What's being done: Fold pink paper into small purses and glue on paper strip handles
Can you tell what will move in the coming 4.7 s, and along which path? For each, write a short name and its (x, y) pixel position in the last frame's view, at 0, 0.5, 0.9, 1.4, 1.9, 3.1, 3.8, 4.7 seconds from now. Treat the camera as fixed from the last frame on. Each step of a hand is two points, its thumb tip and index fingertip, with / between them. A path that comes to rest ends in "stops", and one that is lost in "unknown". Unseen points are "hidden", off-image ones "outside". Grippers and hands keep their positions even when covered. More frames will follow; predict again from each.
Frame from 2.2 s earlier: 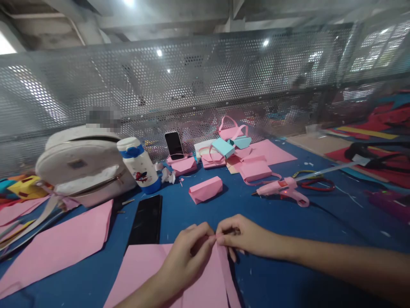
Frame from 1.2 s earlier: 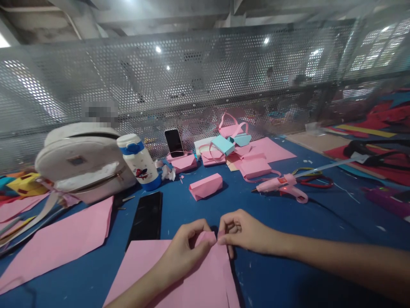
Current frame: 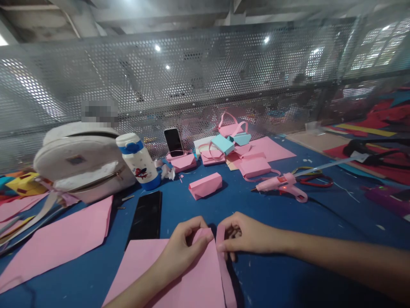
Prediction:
pink paper sheet: (174, 285) (175, 284) (175, 283) (176, 283) (176, 282) (200, 281) (204, 287) (203, 290)
narrow pink paper strip: (225, 272) (226, 271) (225, 269) (224, 270) (224, 270) (226, 253) (232, 263) (255, 279)
left hand: (211, 232)/(204, 244) (213, 230)/(204, 243) (212, 229)/(203, 242) (210, 227)/(203, 242) (211, 228)/(203, 241) (215, 253)/(211, 232) (212, 246)/(210, 249) (210, 246)/(209, 250)
right hand: (217, 254)/(222, 253) (217, 261)/(224, 256) (218, 269)/(222, 262) (219, 265)/(222, 260) (221, 265)/(223, 261) (215, 250)/(213, 244) (212, 254)/(217, 245) (215, 248)/(217, 244)

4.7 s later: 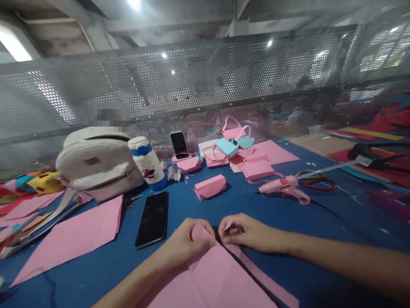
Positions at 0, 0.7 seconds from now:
pink paper sheet: (208, 282) (215, 297)
narrow pink paper strip: (258, 274) (228, 224)
left hand: (215, 243)/(214, 246) (194, 235)/(198, 230)
right hand: (220, 244)/(221, 242) (203, 214)/(199, 220)

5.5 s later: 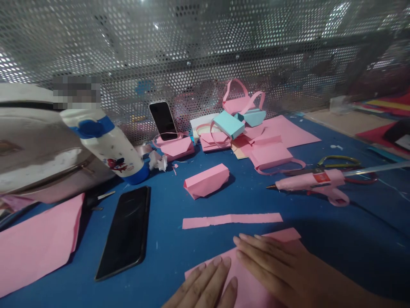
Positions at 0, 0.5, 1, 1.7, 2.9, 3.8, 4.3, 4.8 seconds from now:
pink paper sheet: (250, 282) (249, 293) outside outside outside outside outside outside
right hand: (267, 279)/(237, 259) outside/(238, 253) outside/(223, 266) (198, 307)/(201, 291) outside outside outside (283, 297)/(256, 299)

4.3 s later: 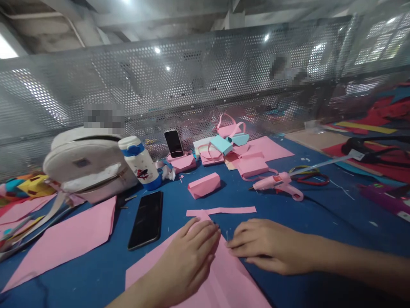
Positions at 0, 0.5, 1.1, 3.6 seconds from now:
pink paper sheet: (202, 282) (190, 260) (188, 256) (199, 255)
left hand: (210, 253)/(227, 235) (221, 269)/(229, 240) (233, 278)/(238, 250) (216, 236)/(230, 244)
right hand: (248, 264)/(230, 261) (244, 243)/(228, 246) (248, 242)/(231, 245) (250, 251)/(236, 256)

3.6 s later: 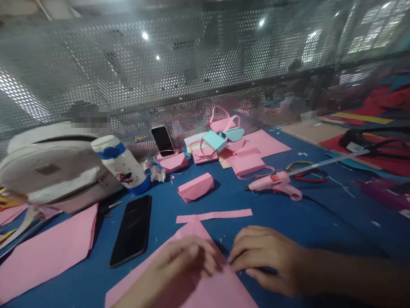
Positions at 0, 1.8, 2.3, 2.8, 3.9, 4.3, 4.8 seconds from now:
pink paper sheet: (186, 282) outside outside hidden outside outside outside
left hand: (206, 259)/(223, 267) (202, 268)/(193, 229) (192, 264)/(190, 226) (187, 282)/(201, 254) outside outside outside

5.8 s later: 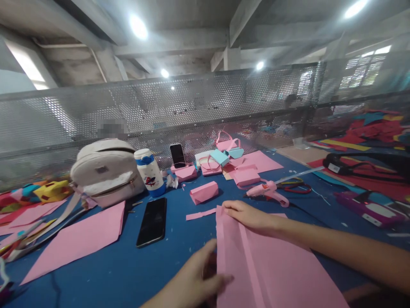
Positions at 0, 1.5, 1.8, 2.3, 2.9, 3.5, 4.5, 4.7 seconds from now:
pink paper sheet: (269, 264) (256, 256) (254, 258) (257, 262) (258, 260) (254, 259) (236, 255) (245, 262)
left hand: (237, 272)/(233, 251) (216, 226)/(212, 234) (217, 225)/(210, 236) (220, 230)/(212, 236) (220, 235)/(212, 239) (214, 230)/(209, 238) (189, 241)/(191, 225) (199, 250)/(205, 253)
right hand: (225, 211)/(226, 218) (215, 224)/(221, 228) (216, 226)/(224, 228) (218, 224)/(224, 227) (216, 220)/(224, 225) (216, 219)/(227, 223) (235, 205)/(245, 213) (240, 206)/(244, 211)

